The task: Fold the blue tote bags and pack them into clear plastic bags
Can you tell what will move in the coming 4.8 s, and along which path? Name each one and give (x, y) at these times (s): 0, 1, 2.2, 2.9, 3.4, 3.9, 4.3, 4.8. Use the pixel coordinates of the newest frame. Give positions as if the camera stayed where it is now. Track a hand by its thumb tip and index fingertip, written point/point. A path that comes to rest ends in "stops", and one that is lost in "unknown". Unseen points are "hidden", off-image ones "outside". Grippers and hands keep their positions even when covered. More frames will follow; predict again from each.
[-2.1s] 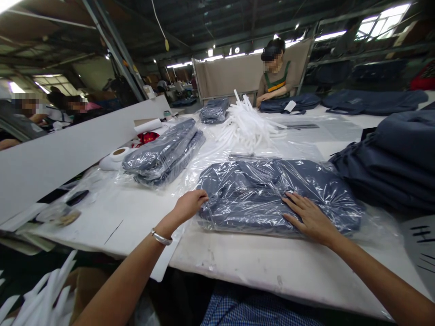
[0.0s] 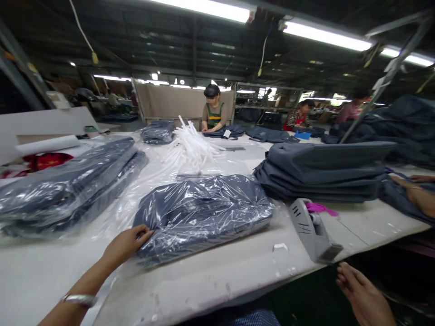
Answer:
blue tote bag in clear plastic: (204, 216) (215, 210) (214, 208) (219, 207) (226, 202) (235, 197) (254, 51) (203, 196)
piece of clear tape: (340, 264) hidden (187, 224) hidden hidden hidden hidden hidden
left hand: (156, 231)/(149, 238) (156, 232)/(152, 237) (156, 231)/(151, 238) (186, 234)/(187, 223) (192, 230)/(201, 210) (203, 229)/(210, 208) (177, 174)/(170, 162) (185, 214)/(190, 210)

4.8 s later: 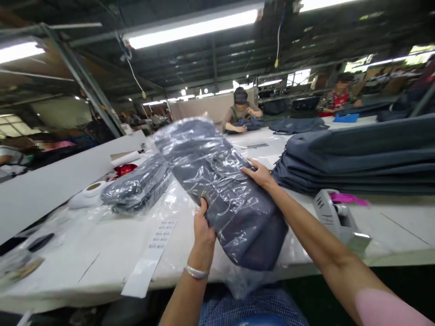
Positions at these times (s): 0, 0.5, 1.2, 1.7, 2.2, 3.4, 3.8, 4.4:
blue tote bag in clear plastic: (221, 188) (233, 218) (240, 214) (233, 213) stops
white barcode label sheet: (151, 256) (151, 256) (151, 256) (151, 264) (133, 274) (144, 271) (146, 271) hidden
small barcode sticker: hidden hidden hidden hidden hidden (150, 256) (151, 257) (105, 260)
right hand: (243, 170)/(246, 159) (237, 185)/(233, 178) (235, 204)/(233, 196) (173, 252)/(172, 252) (155, 263)/(157, 264) (144, 267)/(151, 262) (145, 267)/(153, 259) unknown

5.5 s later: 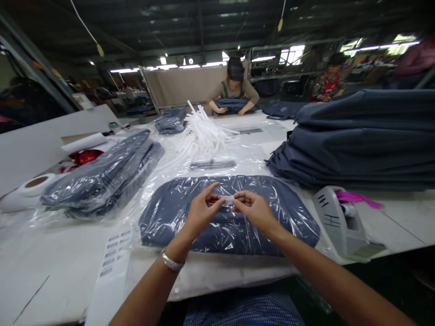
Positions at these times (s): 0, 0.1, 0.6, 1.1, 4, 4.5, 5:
right hand: (231, 202)/(233, 200) (231, 197)/(234, 196) (232, 194)/(232, 196) (232, 196)/(232, 197) outside/(400, 133) unknown

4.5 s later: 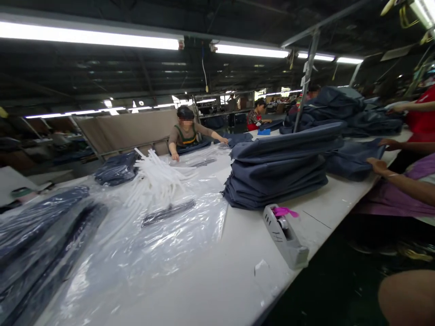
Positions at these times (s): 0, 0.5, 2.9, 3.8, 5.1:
blue tote bag with handles: (285, 142) (285, 142) (212, 310) (226, 273) (225, 296)

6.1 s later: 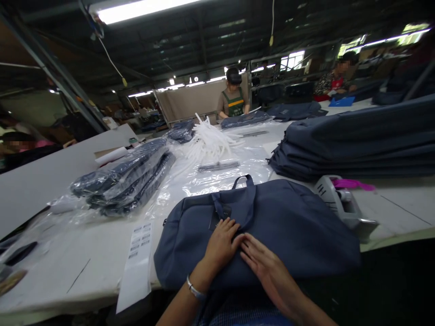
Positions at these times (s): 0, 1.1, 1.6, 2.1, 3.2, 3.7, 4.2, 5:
blue tote bag with handles: (255, 231) (291, 186) (214, 195) (241, 243) (240, 238) (247, 240) (253, 230) (239, 244)
left hand: (241, 236)/(241, 224) (238, 211)/(238, 192) unknown
right hand: (253, 247)/(247, 238) (267, 228)/(270, 208) (222, 217)/(208, 194) (225, 301)/(206, 269) (243, 250)/(232, 229) (220, 221)/(223, 227) (220, 224)/(223, 230) (228, 181)/(224, 181)

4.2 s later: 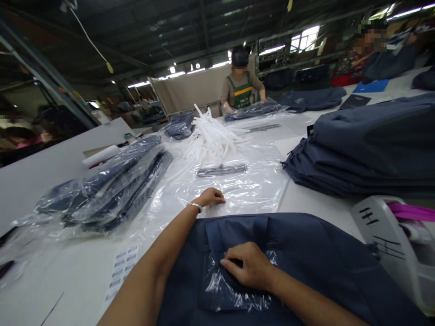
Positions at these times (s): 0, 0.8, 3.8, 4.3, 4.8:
blue tote bag with handles: (268, 276) (248, 299) stops
clear plastic bag with printed text: (221, 186) (220, 183) (221, 195) (222, 194) (219, 199)
left hand: (226, 202)/(222, 202) (224, 179)/(223, 186) (149, 264)/(152, 263) (152, 234)/(156, 234) (145, 240)/(153, 239)
right hand: (223, 264)/(227, 271) (232, 193)/(228, 192) (342, 237)/(351, 251) (340, 234)/(332, 234) (383, 251)/(367, 242)

